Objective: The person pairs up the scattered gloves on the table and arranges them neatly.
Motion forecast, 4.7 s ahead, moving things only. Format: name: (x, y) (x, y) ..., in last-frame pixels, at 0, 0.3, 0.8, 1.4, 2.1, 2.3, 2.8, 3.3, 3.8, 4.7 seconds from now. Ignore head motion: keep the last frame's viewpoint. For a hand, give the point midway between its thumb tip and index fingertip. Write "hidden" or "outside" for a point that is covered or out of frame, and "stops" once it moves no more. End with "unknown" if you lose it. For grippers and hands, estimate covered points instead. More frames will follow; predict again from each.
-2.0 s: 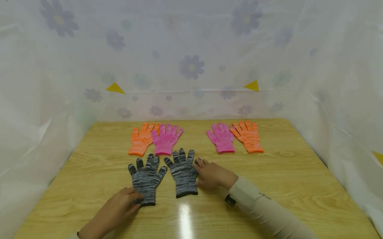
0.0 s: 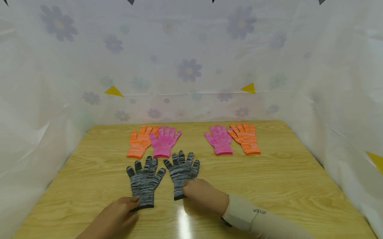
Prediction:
gray and black knit glove: (182, 175) (185, 175) (185, 174) (183, 169) (159, 155) (147, 168) (145, 181) stops
left hand: (141, 212) (140, 214) (140, 215) (140, 216) (139, 215) (139, 215) (138, 217) (139, 215) (133, 218) (138, 210)
right hand: (192, 195) (190, 196) (189, 195) (194, 181) (167, 162) (155, 176) (153, 202) (149, 203) (151, 206) (154, 202)

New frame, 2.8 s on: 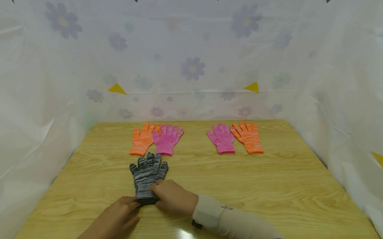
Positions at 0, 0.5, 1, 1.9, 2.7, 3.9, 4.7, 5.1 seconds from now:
left hand: (141, 214) (142, 212) (136, 215) (141, 207) (142, 213) (149, 212) stops
right hand: (156, 200) (152, 200) (154, 203) (157, 200) (159, 202) (164, 164) (166, 167) (169, 167)

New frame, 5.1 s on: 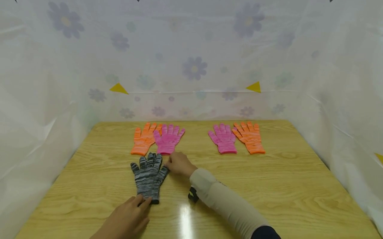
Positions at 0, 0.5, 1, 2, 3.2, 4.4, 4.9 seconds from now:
right hand: (170, 166) (171, 166) (170, 163) (163, 157) (158, 152) stops

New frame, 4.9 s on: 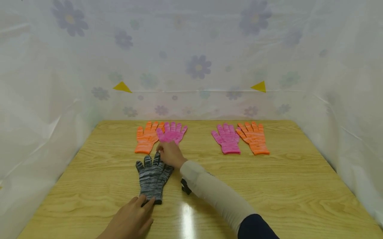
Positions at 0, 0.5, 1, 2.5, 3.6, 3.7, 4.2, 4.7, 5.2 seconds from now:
right hand: (161, 151) (159, 153) (157, 159) (161, 153) (145, 169) (145, 170) (142, 179) (151, 181) (155, 184)

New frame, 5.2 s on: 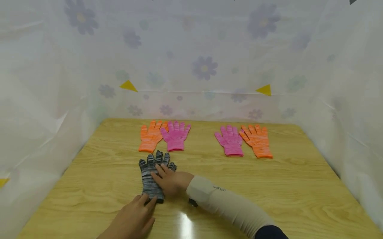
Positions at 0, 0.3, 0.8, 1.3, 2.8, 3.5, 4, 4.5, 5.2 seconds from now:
left hand: (158, 210) (157, 209) (158, 208) (158, 208) (146, 149) (143, 146) (144, 147) (144, 146) (138, 142)
right hand: (157, 183) (167, 175) (172, 179) (172, 178) (230, 182) (238, 185) (239, 187) stops

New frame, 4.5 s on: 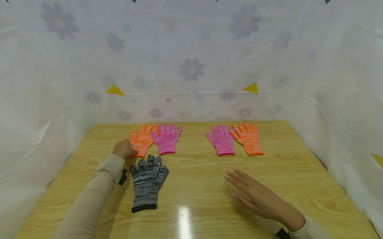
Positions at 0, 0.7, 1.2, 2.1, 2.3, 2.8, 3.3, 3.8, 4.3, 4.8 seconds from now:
orange knit glove: (142, 141) (139, 139) (134, 132) (163, 119) (170, 120) (186, 144) (190, 171) (188, 177) stops
left hand: (135, 151) (128, 147) (128, 130) (158, 116) (165, 120) (181, 143) (184, 175) (180, 196) stops

